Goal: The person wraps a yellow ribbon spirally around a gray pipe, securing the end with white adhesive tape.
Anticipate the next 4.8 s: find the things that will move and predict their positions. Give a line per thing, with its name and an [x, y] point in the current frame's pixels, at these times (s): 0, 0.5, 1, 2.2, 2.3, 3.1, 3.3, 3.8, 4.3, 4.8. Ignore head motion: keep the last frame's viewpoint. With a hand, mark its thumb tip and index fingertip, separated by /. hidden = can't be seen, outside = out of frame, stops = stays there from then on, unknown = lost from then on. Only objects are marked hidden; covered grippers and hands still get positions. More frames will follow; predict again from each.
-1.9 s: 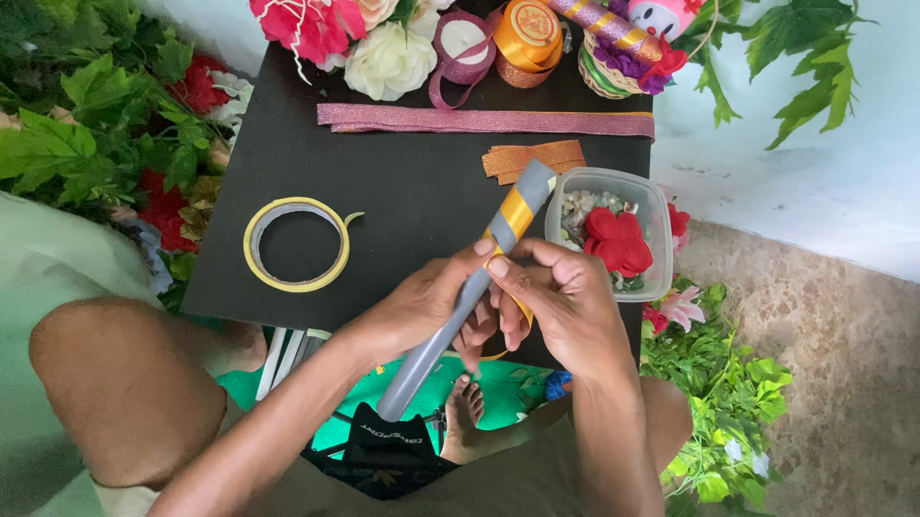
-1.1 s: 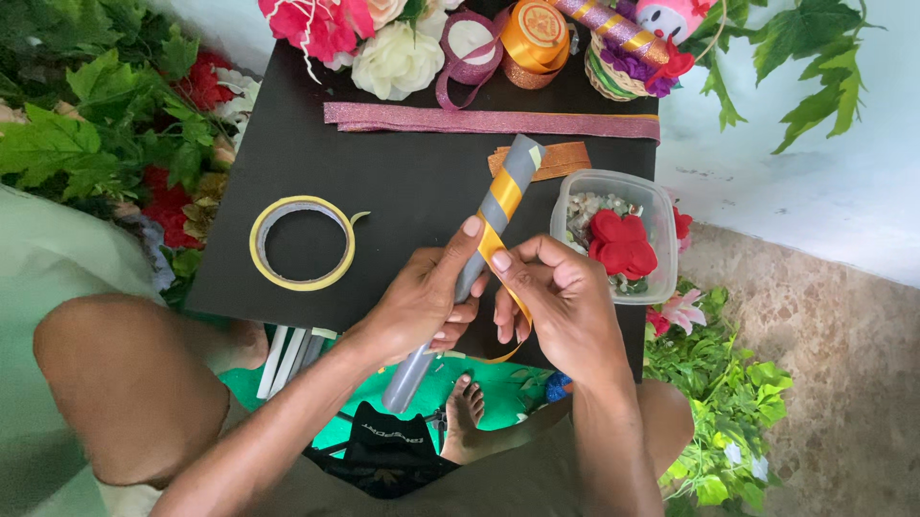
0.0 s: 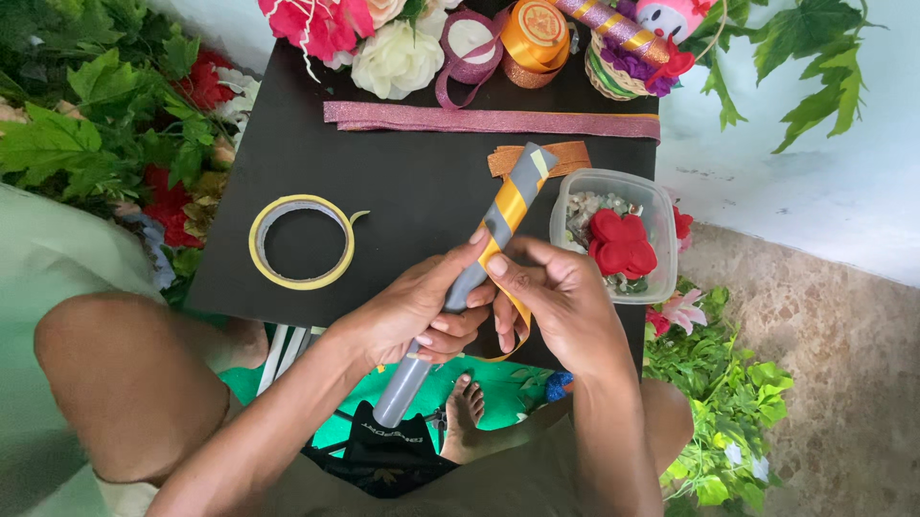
gray pipe: [466, 284] [478, 272] [472, 267] [485, 269] [480, 271] [477, 267] [479, 266] [483, 273] [483, 264] [480, 259]
yellow ribbon strip: [490, 251] [499, 239] [495, 243] [505, 242] [501, 238] [495, 246] [495, 247] [497, 250] [503, 234] [494, 245]
right hand: [485, 262]/[478, 279] [494, 254]/[487, 269] [496, 256]/[493, 275] [500, 257]/[497, 282] [497, 255]/[492, 278] [496, 258]/[491, 282] [495, 263]/[493, 284] [495, 260]/[488, 278] [494, 255]/[492, 276] [497, 260]/[496, 285]

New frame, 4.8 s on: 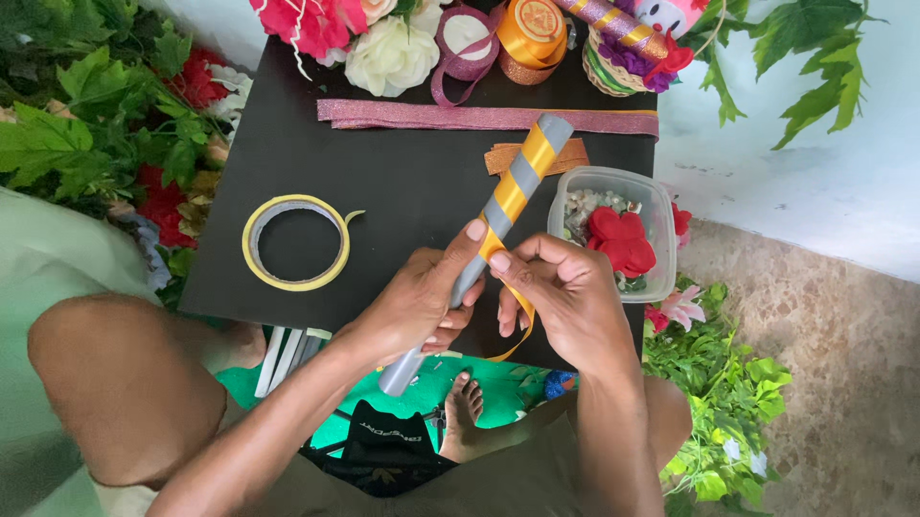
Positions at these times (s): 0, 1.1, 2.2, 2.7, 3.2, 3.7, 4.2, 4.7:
left hand: [480, 220]/[470, 304] [488, 232]/[489, 301] [481, 222]/[476, 298] [484, 227]/[475, 307] [494, 230]/[489, 309] [489, 227]/[481, 302] [481, 219]/[478, 299] [480, 222]/[474, 305]
right hand: [495, 259]/[494, 285] [496, 255]/[491, 269] [493, 258]/[489, 279] [491, 263]/[491, 265] [499, 258]/[490, 270] [497, 257]/[495, 269] [494, 257]/[489, 278] [489, 260]/[485, 247]

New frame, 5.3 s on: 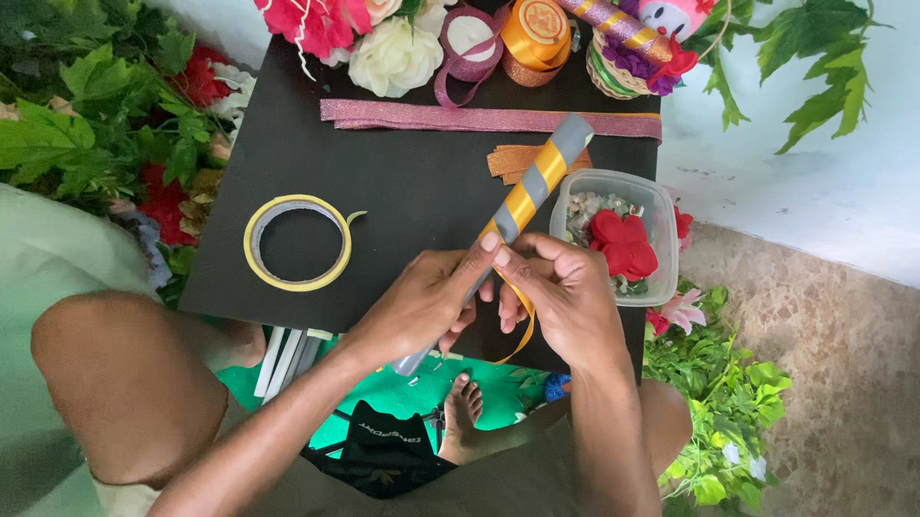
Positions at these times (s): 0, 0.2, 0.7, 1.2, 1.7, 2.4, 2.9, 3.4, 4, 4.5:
left hand: [496, 236]/[488, 305] [486, 234]/[478, 304] [482, 222]/[477, 300] [483, 224]/[481, 307] [493, 236]/[486, 305] [474, 212]/[477, 290] [474, 212]/[477, 289] [475, 212]/[478, 293] [478, 212]/[477, 301] [492, 232]/[485, 299]

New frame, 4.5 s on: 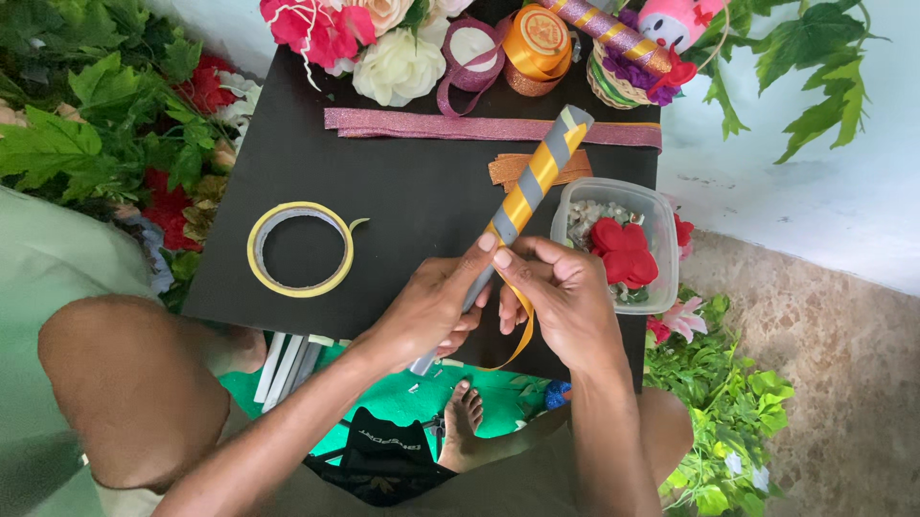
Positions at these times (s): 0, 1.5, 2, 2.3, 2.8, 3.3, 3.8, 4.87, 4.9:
yellow ribbon strip: [505, 228] [498, 249] [510, 231] [505, 230] [505, 240] [506, 239] [507, 229] [514, 214] [514, 214]
right hand: [496, 257]/[487, 269] [492, 265]/[488, 288] [499, 261]/[492, 281] [499, 268]/[495, 283] [497, 268]/[494, 291] [494, 267]/[490, 285] [496, 260]/[491, 279] [491, 265]/[491, 274] [491, 266]/[489, 271]

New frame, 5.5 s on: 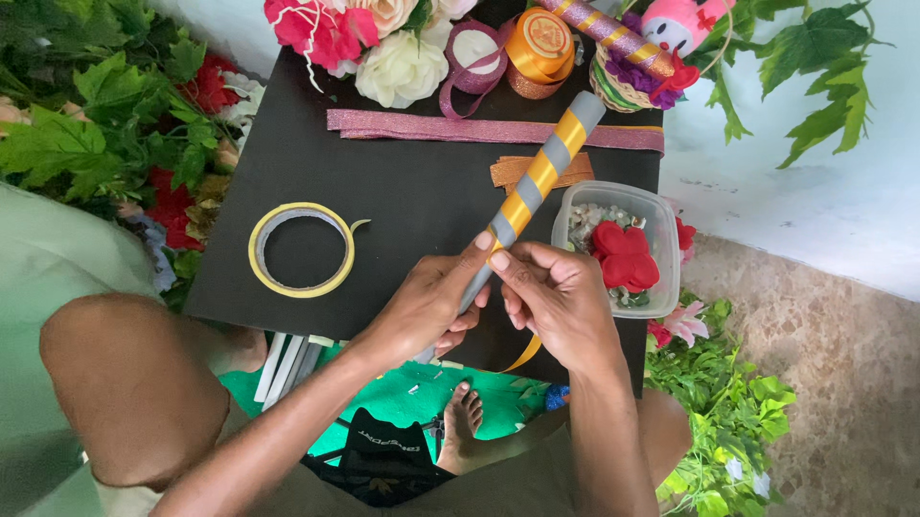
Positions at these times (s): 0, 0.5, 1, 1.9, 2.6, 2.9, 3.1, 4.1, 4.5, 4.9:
gray pipe: [506, 228] [499, 221] [494, 213] [512, 218] [502, 210] [501, 208] [502, 207] [509, 211] [500, 202] [506, 204]
yellow ribbon strip: [516, 213] [508, 207] [504, 200] [517, 211] [509, 199] stops
left hand: [485, 237]/[486, 306] [484, 232]/[478, 304] [474, 219]/[473, 299] [486, 218]/[492, 305] [482, 226]/[482, 298] [481, 223]/[484, 293] [481, 223]/[481, 295] [493, 232]/[489, 298] [481, 219]/[482, 293] [480, 218]/[480, 295]

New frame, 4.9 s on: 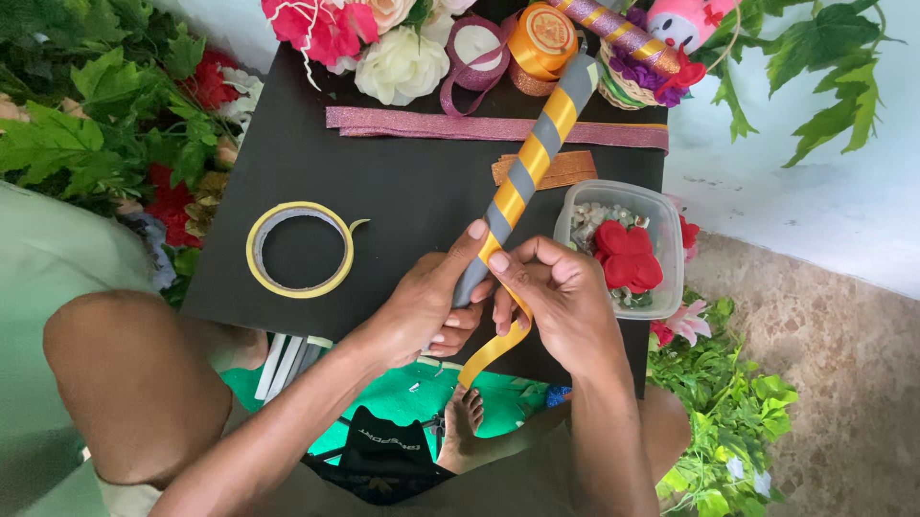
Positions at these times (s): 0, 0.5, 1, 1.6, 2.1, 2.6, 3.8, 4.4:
gray pipe: [506, 204] [516, 209] [511, 207] [509, 203] [521, 201] [513, 200] [526, 197] [517, 195]

